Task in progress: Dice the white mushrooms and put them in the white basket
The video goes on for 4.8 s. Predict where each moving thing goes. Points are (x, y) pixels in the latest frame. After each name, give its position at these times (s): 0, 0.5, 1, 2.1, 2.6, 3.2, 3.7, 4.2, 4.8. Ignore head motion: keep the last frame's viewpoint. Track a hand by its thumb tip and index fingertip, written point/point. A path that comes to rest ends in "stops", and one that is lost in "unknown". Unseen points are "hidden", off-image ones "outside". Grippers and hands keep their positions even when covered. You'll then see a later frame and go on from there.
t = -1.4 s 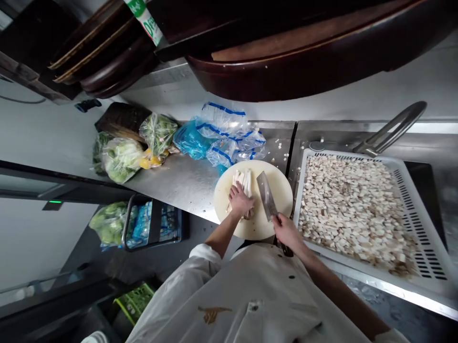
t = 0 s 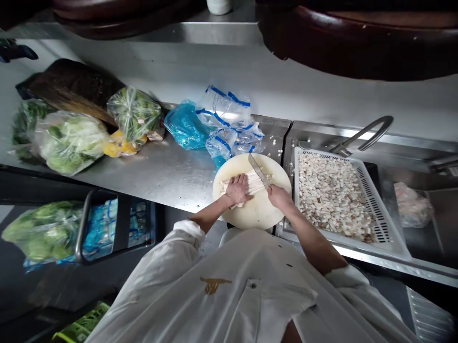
steel cleaver with black handle: (259, 172) (258, 172) (250, 176) (246, 177) (243, 177) (250, 181) (249, 181) (251, 178) (245, 177)
left hand: (253, 197)/(248, 175) (251, 198)/(246, 176) (248, 199)/(241, 177) (246, 198)/(239, 181) (245, 199)/(236, 180) (247, 200)/(236, 180) (244, 198)/(235, 178) (244, 195)/(239, 181) (244, 195)/(245, 187)
right hand: (271, 188)/(272, 192) (265, 187)/(267, 192) (261, 192)/(263, 195) (256, 193)/(258, 197) (252, 193)/(255, 196) (261, 196)/(264, 199) (258, 199)/(259, 201) (262, 196)/(263, 198) (255, 195)/(258, 198)

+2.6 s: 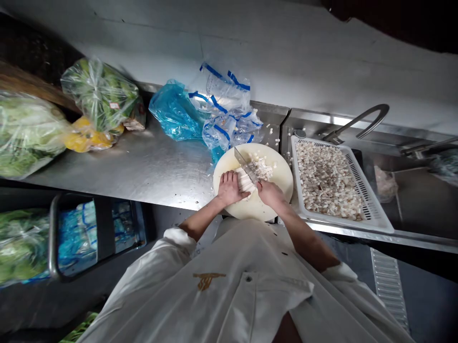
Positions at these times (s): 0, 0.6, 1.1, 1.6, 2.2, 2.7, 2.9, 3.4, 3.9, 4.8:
steel cleaver with black handle: (247, 168) (253, 172) (252, 172) (255, 169) (249, 168) (248, 175) (242, 170) (246, 177) (238, 181) (237, 183)
bunch of cut white mushrooms: (250, 174) (253, 175) (258, 173) (259, 173) (259, 173) (259, 172) (257, 173) stops
left hand: (250, 190)/(239, 172) (251, 192)/(238, 171) (248, 190)/(238, 169) (249, 187)/(242, 172) (248, 186)/(248, 178) (245, 186)/(247, 180) (244, 187)/(246, 180) (239, 189)/(242, 183) (237, 192)/(239, 189) (232, 199)/(236, 194)
right hand: (258, 184)/(260, 187) (266, 186)/(267, 188) (264, 189)/(264, 191) (268, 187)/(268, 188) (262, 186)/(263, 189) (259, 190)/(261, 193) (257, 188)/(259, 191) (255, 194)/(258, 197) (253, 197)/(255, 200) (247, 201)/(249, 205)

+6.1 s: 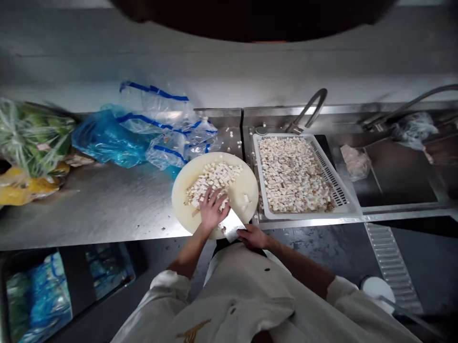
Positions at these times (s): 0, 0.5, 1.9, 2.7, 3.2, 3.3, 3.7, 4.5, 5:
steel cleaver with black handle: (232, 225) (306, 213) (251, 205) (332, 212) (361, 182) (350, 184) (308, 192) (243, 205) (245, 216)
bunch of cut white mushrooms: (213, 185) (239, 186) (210, 191) (221, 194) (221, 194) (221, 194) (209, 192) (220, 194) (233, 188)
left hand: (228, 204)/(228, 196) (296, 181)/(299, 174) (241, 200)/(241, 187) (316, 172)/(317, 168) (352, 188)/(349, 186) (336, 185)/(334, 186) (218, 203)/(206, 190) (234, 205)/(229, 189) (239, 191)/(235, 184)
right hand: (234, 231)/(243, 237) (313, 229)/(312, 230) (250, 228)/(258, 232) (333, 230)/(333, 226) (347, 218)/(350, 219) unknown

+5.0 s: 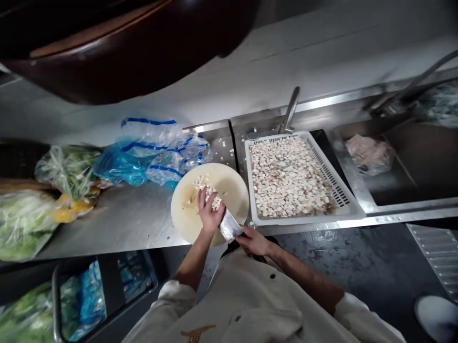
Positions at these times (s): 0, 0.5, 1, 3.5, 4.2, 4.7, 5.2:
steel cleaver with black handle: (229, 225) (299, 208) (252, 195) hidden hidden hidden hidden
bunch of cut white mushrooms: (213, 198) (287, 169) hidden hidden hidden hidden hidden
left hand: (222, 200)/(219, 194) (289, 164)/(289, 160) (210, 186)/(211, 183) unknown
right hand: (235, 241)/(237, 237) (313, 243)/(315, 239) (249, 219)/(250, 220) unknown

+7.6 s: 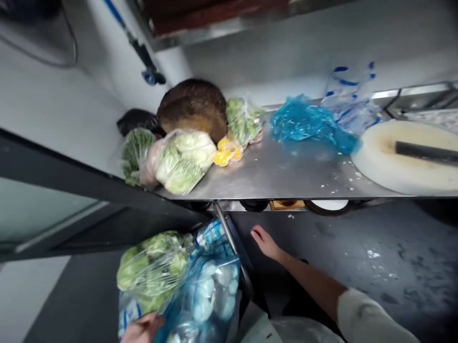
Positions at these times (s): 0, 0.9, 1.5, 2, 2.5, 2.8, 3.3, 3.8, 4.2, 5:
steel cleaver with black handle: (428, 152) (428, 152) (428, 152) (421, 155) (339, 151) (320, 143) (294, 144) (312, 145) (420, 168) (429, 151)
blue plastic bag of mushroom packs: hidden (306, 170) (308, 164) (321, 160) (324, 155) (319, 163) (318, 165) (317, 164) (325, 159) (320, 160)
right hand: (253, 235)/(253, 237) (398, 282)/(404, 289) outside (454, 167)/(437, 160) (363, 153)/(355, 157) (344, 143)/(337, 147) (303, 142)/(305, 142) (342, 145)/(343, 146) (450, 165)/(453, 171) outside/(450, 172)

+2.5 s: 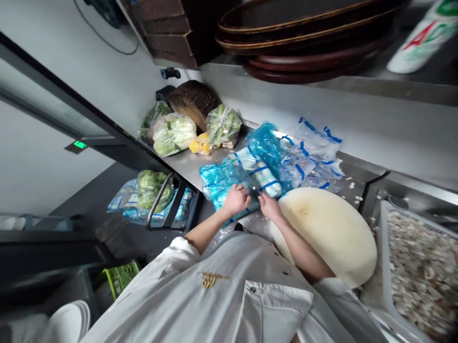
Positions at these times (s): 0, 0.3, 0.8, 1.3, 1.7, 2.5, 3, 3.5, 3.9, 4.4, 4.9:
steel cleaver with black handle: (252, 187) (245, 172) (230, 162) (235, 169) (283, 236) (326, 239) (258, 188) (229, 164) (231, 157) (229, 160) (233, 169)
left hand: (246, 195)/(244, 198) (217, 209)/(215, 214) (205, 230)/(204, 234) (210, 202)/(208, 208) (231, 199)/(231, 201) (236, 208)/(234, 199) (238, 190)/(239, 187) (235, 189)/(234, 189) (233, 189)/(232, 189) stops
right hand: (261, 198)/(260, 199) (253, 182)/(254, 182) (231, 163)/(236, 165) (247, 181)/(251, 183) (297, 249)/(298, 255) (330, 265)/(325, 267) (271, 209)/(271, 213) (233, 172)/(235, 174) (236, 169)/(238, 171) (233, 168)/(235, 170) (236, 175)/(238, 177)

